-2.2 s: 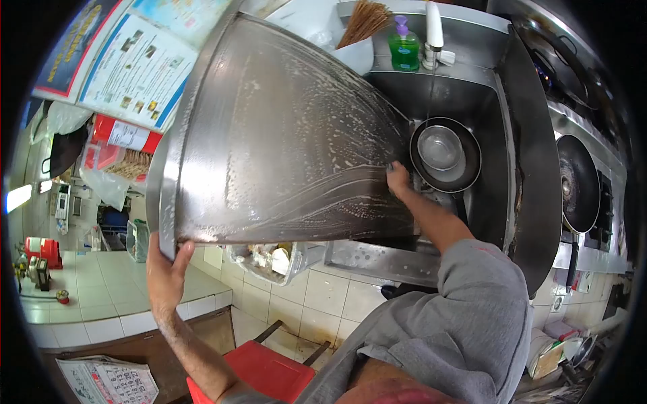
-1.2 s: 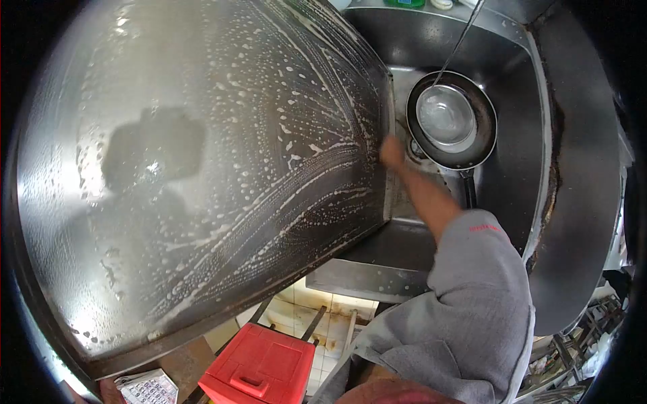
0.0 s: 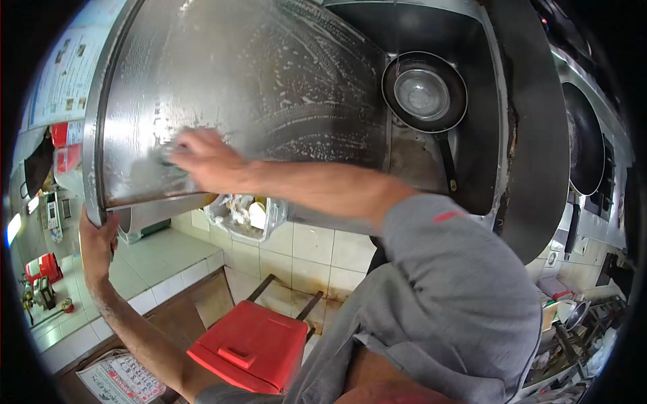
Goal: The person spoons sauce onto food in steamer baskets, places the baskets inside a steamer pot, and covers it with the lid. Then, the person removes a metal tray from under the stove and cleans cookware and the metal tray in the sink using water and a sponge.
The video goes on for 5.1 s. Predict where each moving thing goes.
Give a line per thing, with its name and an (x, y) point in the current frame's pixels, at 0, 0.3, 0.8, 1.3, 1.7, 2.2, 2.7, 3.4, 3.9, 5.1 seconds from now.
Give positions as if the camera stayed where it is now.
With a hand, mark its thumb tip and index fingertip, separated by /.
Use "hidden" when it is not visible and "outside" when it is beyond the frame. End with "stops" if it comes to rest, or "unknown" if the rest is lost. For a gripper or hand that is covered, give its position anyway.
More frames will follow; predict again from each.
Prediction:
large metal tray: (248, 106) (252, 91) (253, 88) (252, 96) (250, 111) (235, 87) (239, 86) (241, 87) (226, 92) (159, 127)
soapy scouring sponge: (170, 151) (344, 112) (238, 127) (245, 54) (373, 102) (185, 53) (300, 19) outside (315, 14) outside
left hand: (114, 213)/(107, 211) (118, 216)/(110, 209) (123, 229)/(113, 214) (124, 234)/(112, 221) (115, 231)/(104, 220) (122, 216)/(113, 202) (123, 218)/(113, 204) (122, 227)/(109, 214) stops
right hand: (195, 162)/(181, 156) (343, 119)/(340, 111) (254, 137)/(248, 122) (261, 63)/(257, 55) (368, 103)/(378, 100) (195, 70)/(193, 60) (299, 31)/(304, 22) (286, 11)/(278, 2) (310, 22)/(313, 11) outside

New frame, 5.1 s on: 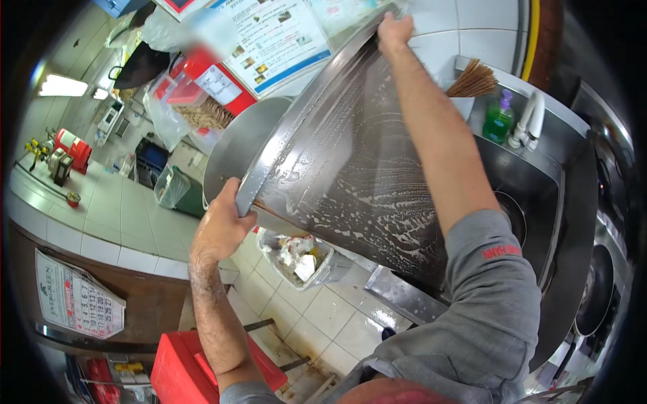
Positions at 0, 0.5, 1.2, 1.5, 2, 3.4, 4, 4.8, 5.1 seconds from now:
large metal tray: (359, 167) (378, 188) (376, 181) (380, 180) (371, 202) (360, 164) (275, 254) (386, 214) (472, 275)
soapy scouring sponge: (390, 14) (277, 195) (440, 181) (450, 246) hidden hidden (226, 115) (263, 156) (349, 170)
left hand: (252, 213)/(243, 194) (256, 212)/(250, 188) (250, 214)/(243, 190) (239, 205)/(230, 182) (232, 226)/(201, 159) (258, 209)/(239, 193) (190, 127)/(251, 96) (272, 169)/(274, 147) (358, 189)/(365, 174)
right hand: (385, 17)/(398, 17) (309, 202)/(285, 190) (442, 193)/(445, 186) (447, 251)/(450, 245) (461, 193)/(462, 195) (428, 138)/(432, 136) (220, 95)/(227, 72) (331, 135)/(367, 63) (577, 239)/(581, 151)

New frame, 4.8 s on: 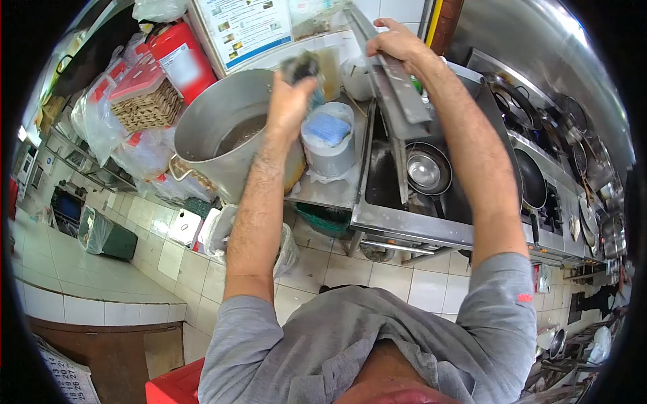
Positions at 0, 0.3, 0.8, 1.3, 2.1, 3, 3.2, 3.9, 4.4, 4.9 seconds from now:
large metal tray: (392, 101) (451, 118) (468, 111) (472, 127) (465, 86) (469, 91) (469, 91) (499, 130) (493, 114) (483, 154)
soapy scouring sponge: (301, 73) (327, 112) (348, 117) (513, 70) (403, 2) (413, 60) (414, 46) (467, 64) (435, 46) (386, 133)
left hand: (313, 78)/(308, 68) (337, 124)/(339, 114) (348, 120)/(347, 117) (509, 83)/(515, 78) (405, 12)/(409, 11) (419, 56)/(415, 55) (418, 44)/(423, 46) (478, 76)/(462, 65) (441, 48)/(433, 43) (390, 131)/(396, 135)
right hand: (370, 50)/(375, 26) (486, 71)/(475, 50) (540, 96)/(535, 85) (544, 88)/(541, 86) (538, 92)/(534, 81) (530, 98)/(527, 80) (529, 101)/(526, 83) (562, 149)/(562, 126) (570, 160)/(570, 136) (601, 211)/(608, 197)

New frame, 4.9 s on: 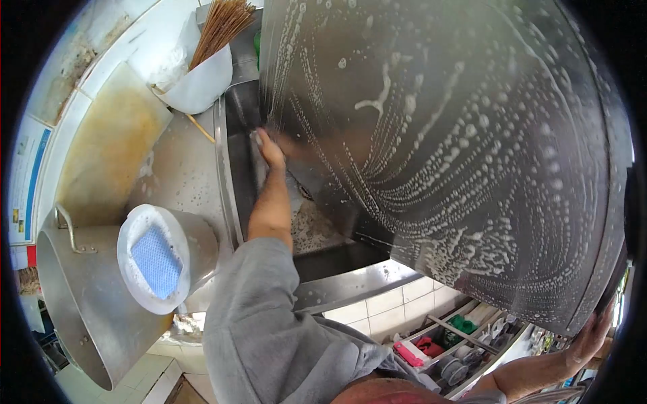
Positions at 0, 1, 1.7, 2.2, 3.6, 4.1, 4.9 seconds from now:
large metal tray: (425, 151) (447, 149) (431, 94) (458, 150) (469, 309) (513, 333) (482, 338)
soapy scouring sponge: (258, 136) (279, 82) (313, 179) (252, 84) (580, 363) hidden outside
left hand: (263, 132)/(274, 131) (282, 91)/(281, 87) (314, 165)/(321, 163) (259, 62)/(261, 63) unknown
right hand: (594, 317)/(610, 296) (599, 239)/(611, 208) (612, 209)/(619, 157) unknown

